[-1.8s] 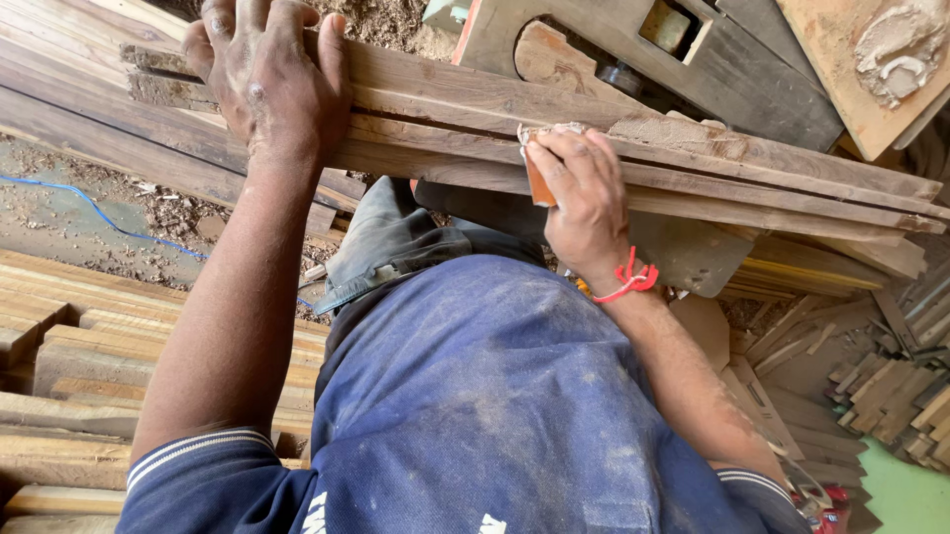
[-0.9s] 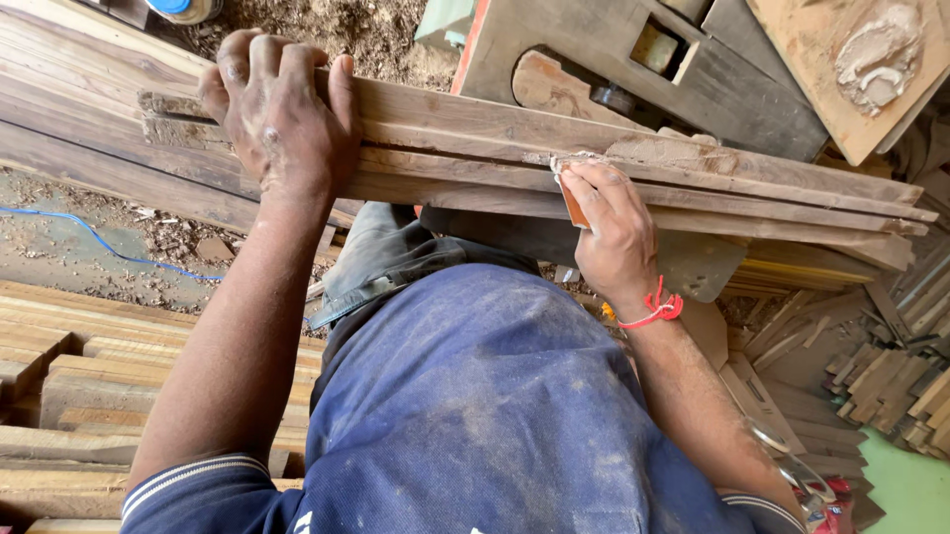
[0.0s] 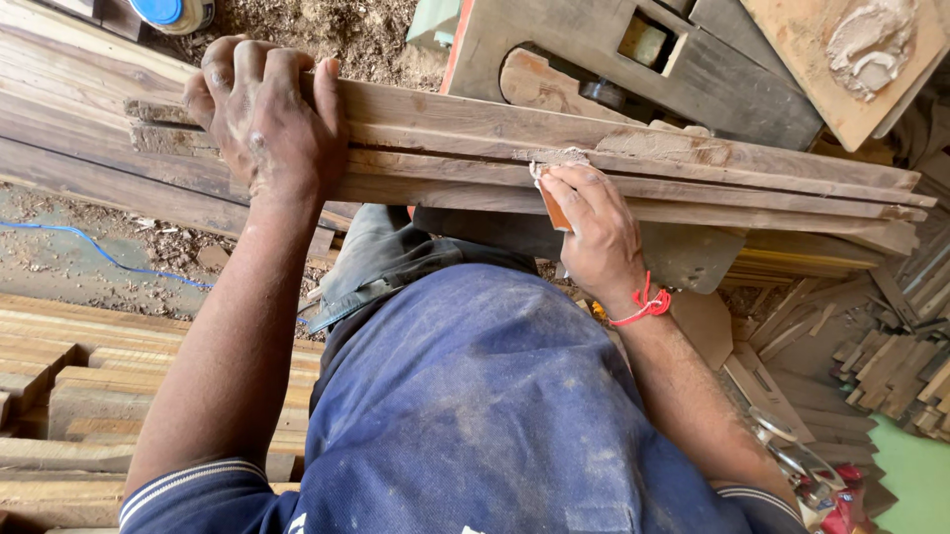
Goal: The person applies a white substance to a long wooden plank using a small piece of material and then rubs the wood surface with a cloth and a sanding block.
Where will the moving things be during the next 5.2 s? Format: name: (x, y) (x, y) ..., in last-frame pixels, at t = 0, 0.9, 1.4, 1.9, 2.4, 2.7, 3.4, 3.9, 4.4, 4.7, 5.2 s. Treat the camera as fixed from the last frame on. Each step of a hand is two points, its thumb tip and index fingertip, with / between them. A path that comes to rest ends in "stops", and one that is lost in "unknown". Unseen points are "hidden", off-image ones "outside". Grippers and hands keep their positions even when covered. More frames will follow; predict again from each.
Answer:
long wooden plank bundle: (520, 157) (516, 151) (535, 155) (536, 155) (531, 156) (532, 155) (558, 149) (557, 141) (607, 146) (598, 171) (577, 170)
small orange and silver putty scraper: (554, 196) (542, 183) (620, 173) (568, 115) (580, 124) (639, 104) (685, 167) (651, 174) (612, 183) (420, 180) (347, 198)
left hand: (322, 75)/(308, 76) (323, 75)/(310, 78) (324, 77)/(312, 79) (321, 76)/(308, 76) (320, 77)/(308, 76) (321, 75)/(311, 76) (317, 40)/(296, 32) outside (138, 29)/(163, 24) (237, 69)/(243, 46) (240, 72)/(258, 41)
right hand: (572, 208)/(547, 176) (558, 185)/(532, 163) (616, 174)/(600, 167) (581, 120)/(555, 111) (594, 123)/(568, 123) (651, 114)/(627, 107) (697, 176)/(699, 149) (660, 197)/(655, 163) (613, 199)/(607, 164) (453, 199)/(430, 169) (371, 202)/(343, 170)

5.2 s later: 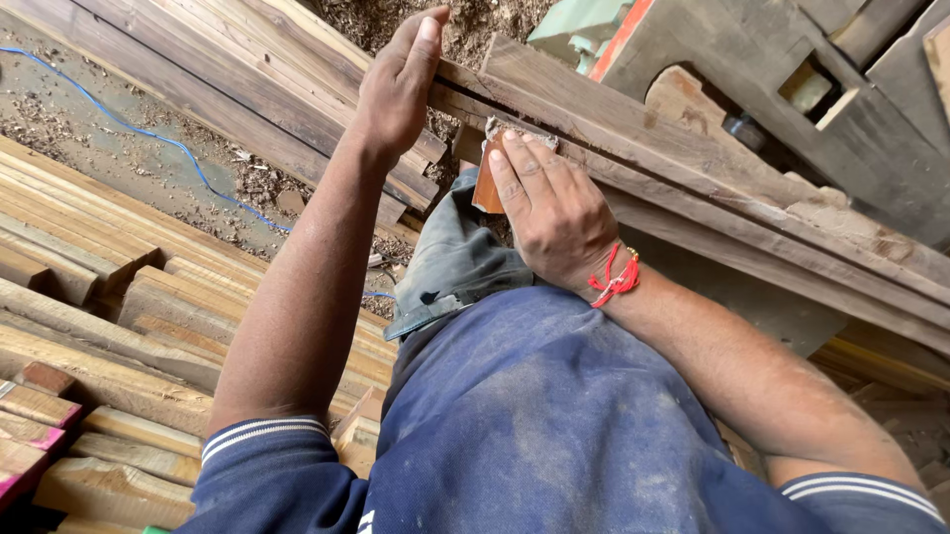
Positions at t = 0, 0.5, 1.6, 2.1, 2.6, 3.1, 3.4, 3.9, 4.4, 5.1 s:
long wooden plank bundle: (720, 200) (715, 187) (721, 177) (729, 186) (741, 197) (751, 197) (749, 193) (750, 189) (744, 187) (740, 190)
small orange and silver putty scraper: (493, 171) (465, 149) (485, 160) (538, 177) (596, 207) (634, 218) (639, 223) (635, 205) (561, 164) (508, 154)
left hand: (425, 29)/(441, 5) (420, 13)/outside (420, 2)/outside (428, 8)/outside (434, 2)/outside (439, 6)/outside (439, 4)/outside (440, 4)/outside (432, 6)/outside (431, 6)/outside
right hand: (512, 180)/(499, 142) (483, 160)/(474, 119) (504, 165)/(493, 125) (567, 194)/(553, 149) (622, 225)/(604, 183) (661, 234)/(647, 194) (667, 246)/(650, 204) (649, 221)/(634, 184) (593, 185)/(567, 143) (537, 178)/(517, 132)

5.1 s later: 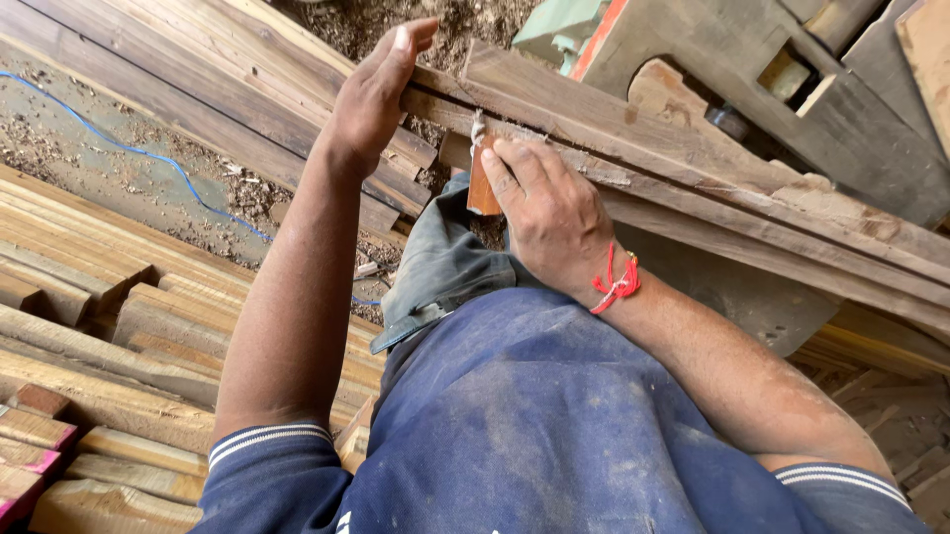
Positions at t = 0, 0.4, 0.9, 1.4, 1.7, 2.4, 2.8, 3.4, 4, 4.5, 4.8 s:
long wooden plank bundle: (710, 187) (710, 189) (743, 202) (758, 190) (739, 213) (652, 169) (671, 163) (685, 188) (642, 184) (641, 200) (672, 181)
small orange and silver putty scraper: (484, 171) (469, 176) (564, 192) (698, 228) (664, 246) (713, 246) (798, 251) (756, 239) (718, 266) (731, 283) (748, 287)
left hand: (400, 38)/(431, 19) (404, 40)/(433, 21) (408, 37)/(436, 23) (401, 34)/(431, 27) (413, 17)/(440, 15) outside outside outside outside outside outside
right hand: (514, 191)/(490, 149) (489, 180)/(466, 154) (579, 177)/(551, 188) (713, 233)/(683, 214) (678, 269)/(659, 235) (726, 266)/(711, 239) (806, 263)/(798, 241) (772, 248)/(761, 222) (734, 279)/(718, 263) (749, 294)/(736, 276) (765, 297)/(755, 278)

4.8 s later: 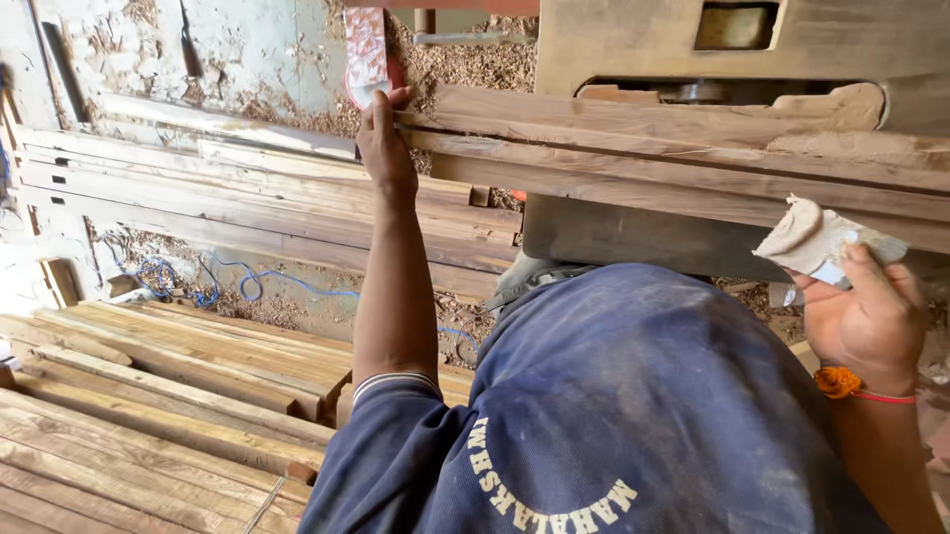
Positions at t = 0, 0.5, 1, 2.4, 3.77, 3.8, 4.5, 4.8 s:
long wooden plank bundle: (705, 160) (706, 163) (722, 178) (720, 190) (712, 202) (711, 202) (718, 203) (700, 197)
small orange and silver putty scraper: (825, 245) (835, 248) (862, 257) (838, 256) (817, 246) (815, 246) (817, 256) (809, 255)
left hand: (376, 96)/(402, 89) (369, 106)/(406, 105) (377, 110)/(406, 123) (390, 128)/(434, 126) (357, 164)/(404, 170) (356, 164)/(403, 169) (361, 169)/(408, 167) (349, 188)/(371, 159)
right hand: (857, 249)/(829, 231) (864, 254)/(840, 239) (887, 267)/(865, 246) (864, 265)/(848, 252) (850, 253)/(825, 246) (848, 253)/(822, 246) (848, 263)/(824, 252) (840, 261)/(814, 251)

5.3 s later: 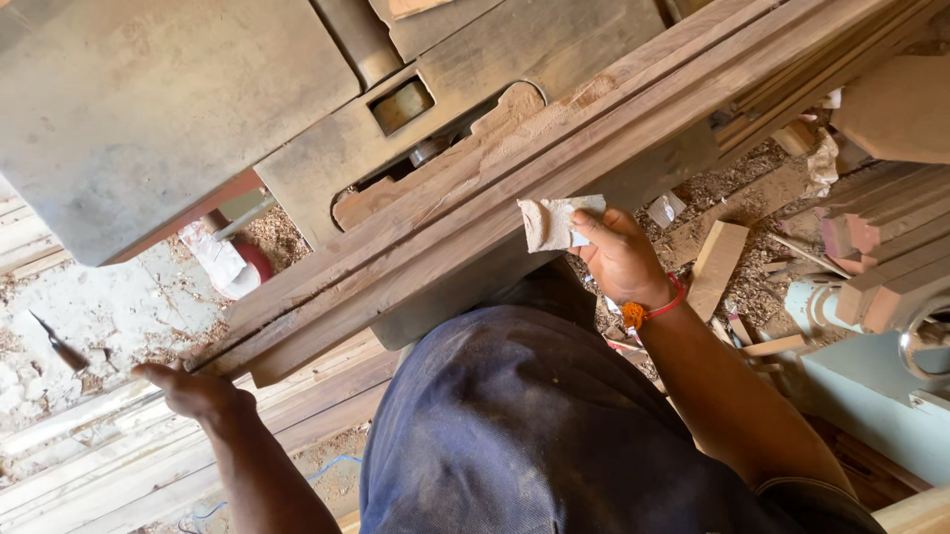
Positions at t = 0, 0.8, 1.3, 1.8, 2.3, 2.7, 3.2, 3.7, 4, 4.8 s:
long wooden plank bundle: (497, 193) (477, 176) (449, 175) (419, 202) (412, 205) (411, 211) (395, 228) (386, 237) (389, 237) (395, 266)
small orange and silver putty scraper: (561, 223) (554, 213) (311, 325) (325, 333) (333, 335) (312, 344) (311, 319) (315, 331) (339, 291) (272, 390)
left hand: (135, 376)/(159, 368) (144, 332)/(186, 333) (142, 332)/(211, 331) (177, 323)/(237, 324) (202, 319)/(246, 316) (223, 319)/(250, 313) (217, 320)/(249, 317) (220, 322)/(249, 311) (226, 319)/(249, 306) (229, 322)/(255, 312)
right hand: (579, 215)/(556, 215) (572, 210)/(551, 199) (346, 319)/(302, 317) (352, 326)/(312, 328) (360, 334)/(325, 332) (331, 335)/(298, 338) (335, 318)/(300, 314) (337, 331)/(317, 323) (327, 299)/(343, 282) (287, 377)/(256, 390)

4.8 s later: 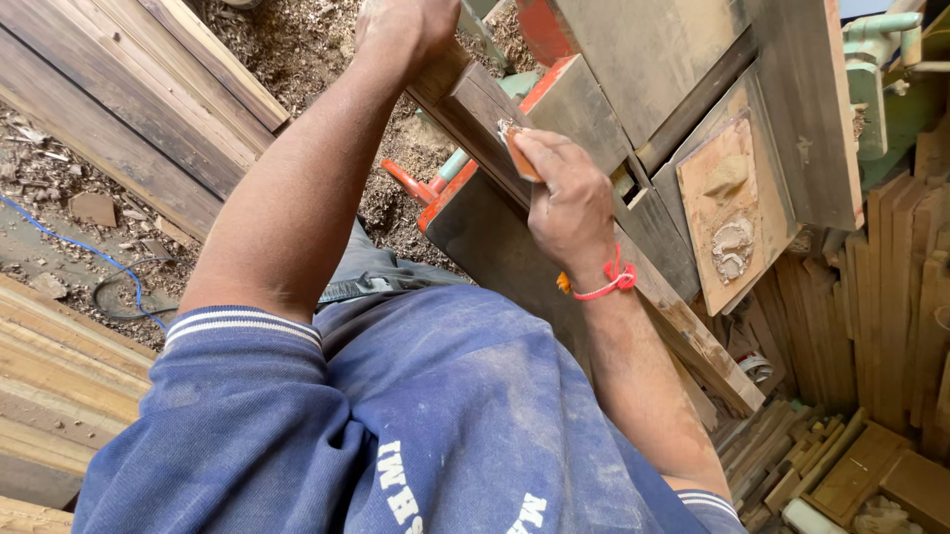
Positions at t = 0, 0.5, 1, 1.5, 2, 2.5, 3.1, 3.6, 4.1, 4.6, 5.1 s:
long wooden plank bundle: (582, 220) (583, 224) (578, 229) (577, 235) (579, 227) (579, 231) (580, 240) (578, 239) (566, 236) stops
small orange and silver putty scraper: (518, 151) (547, 160) (548, 167) (542, 176) (529, 169) (497, 144) (478, 159) (461, 150) (482, 135) (514, 147) (516, 141)
left hand: outside/(434, 15) outside/(431, 15) outside/(420, 40) outside/(418, 36) (431, 12)/(429, 28) outside/(430, 28) outside/(424, 42) outside/(425, 39) outside/(429, 48) outside/(424, 41) outside/(429, 48)
right hand: (549, 175)/(523, 135) (558, 192)/(548, 157) (567, 191)/(552, 160) (554, 199)/(544, 166) (530, 187)/(532, 158) (510, 159)/(503, 132) (500, 184)/(480, 139) (483, 178)/(464, 131) (493, 134)/(469, 123) (530, 167)/(511, 144) (524, 150)/(505, 122)

